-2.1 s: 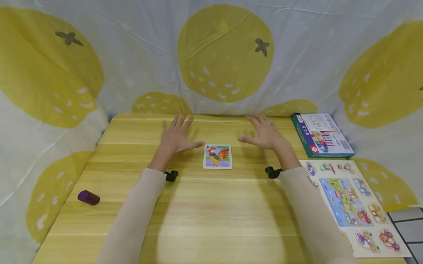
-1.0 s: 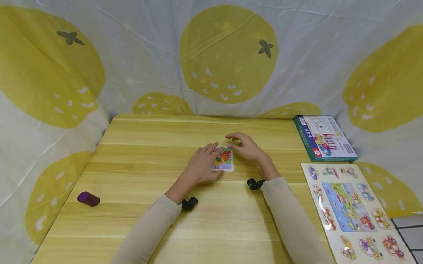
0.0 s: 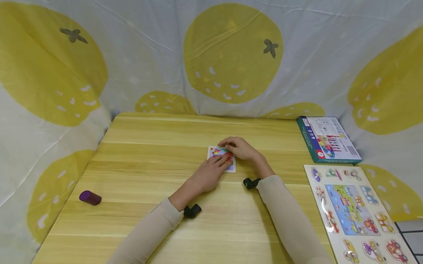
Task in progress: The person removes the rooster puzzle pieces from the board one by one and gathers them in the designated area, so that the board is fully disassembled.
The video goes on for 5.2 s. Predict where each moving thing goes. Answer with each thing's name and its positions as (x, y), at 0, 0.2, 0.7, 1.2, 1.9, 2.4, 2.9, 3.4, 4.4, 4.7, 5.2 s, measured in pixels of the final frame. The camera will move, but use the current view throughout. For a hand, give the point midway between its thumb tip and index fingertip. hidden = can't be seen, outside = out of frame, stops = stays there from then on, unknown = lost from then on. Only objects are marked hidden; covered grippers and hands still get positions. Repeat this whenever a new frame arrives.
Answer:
rooster head puzzle piece with red dot: (215, 152) (215, 152) (215, 152) (215, 152) (213, 153) (214, 152) (217, 151) (223, 146) (241, 144) stops
right hand: (218, 146) (217, 146) (209, 148) (207, 149) (205, 148) (206, 148) (213, 150) (217, 145) (237, 141) stops

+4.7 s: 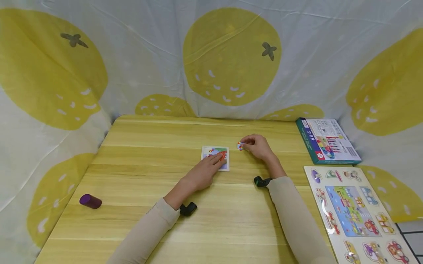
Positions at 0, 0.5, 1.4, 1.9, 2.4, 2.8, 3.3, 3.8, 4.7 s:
left hand: (215, 166) (216, 166) (217, 167) (221, 170) (221, 171) (222, 173) (223, 175) unknown
right hand: (237, 144) (237, 142) (225, 144) (217, 145) (211, 147) (208, 149) (209, 150) (209, 148) (217, 145)

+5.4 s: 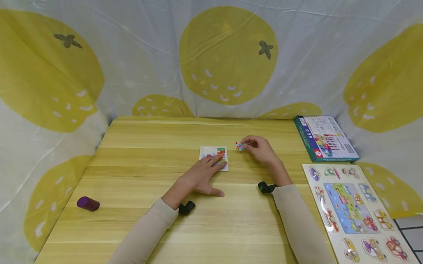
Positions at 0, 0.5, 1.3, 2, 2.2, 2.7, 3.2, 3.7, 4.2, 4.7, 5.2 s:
light blue puzzle piece: (241, 147) (251, 145) stops
right hand: (238, 145) (249, 143) (249, 143) (245, 142) (239, 142) (226, 146) (218, 149) (216, 152) stops

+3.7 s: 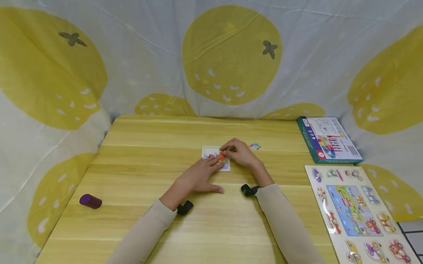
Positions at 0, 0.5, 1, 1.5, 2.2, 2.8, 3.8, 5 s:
green and red puzzle piece: (223, 153) (223, 153) (223, 153) (224, 153) (225, 151) (236, 147) (267, 146) (268, 147)
right hand: (218, 152) (218, 152) (218, 152) (218, 152) (220, 150) (232, 144) (265, 143) (267, 144)

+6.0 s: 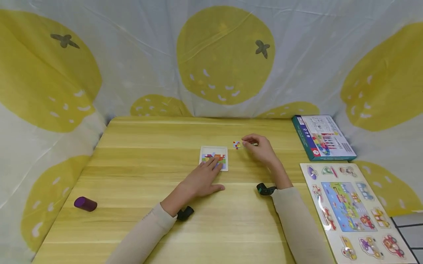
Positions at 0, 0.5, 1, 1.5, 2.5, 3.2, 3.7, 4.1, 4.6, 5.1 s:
yellow and blue puzzle piece: (206, 157) (206, 157) (206, 157) (206, 157) (207, 158) (206, 157) (218, 153) (234, 152) (237, 154) (237, 154)
right hand: (239, 142) (216, 147) (209, 150) (204, 153) (205, 153) (204, 155) (217, 149) (232, 150) (236, 153) (234, 154)

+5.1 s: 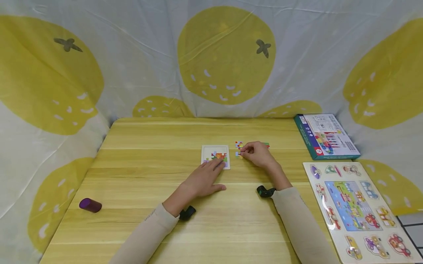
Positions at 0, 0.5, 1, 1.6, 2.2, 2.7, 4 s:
right hand: (237, 154) (238, 151) (227, 149) (215, 152) (213, 153) stops

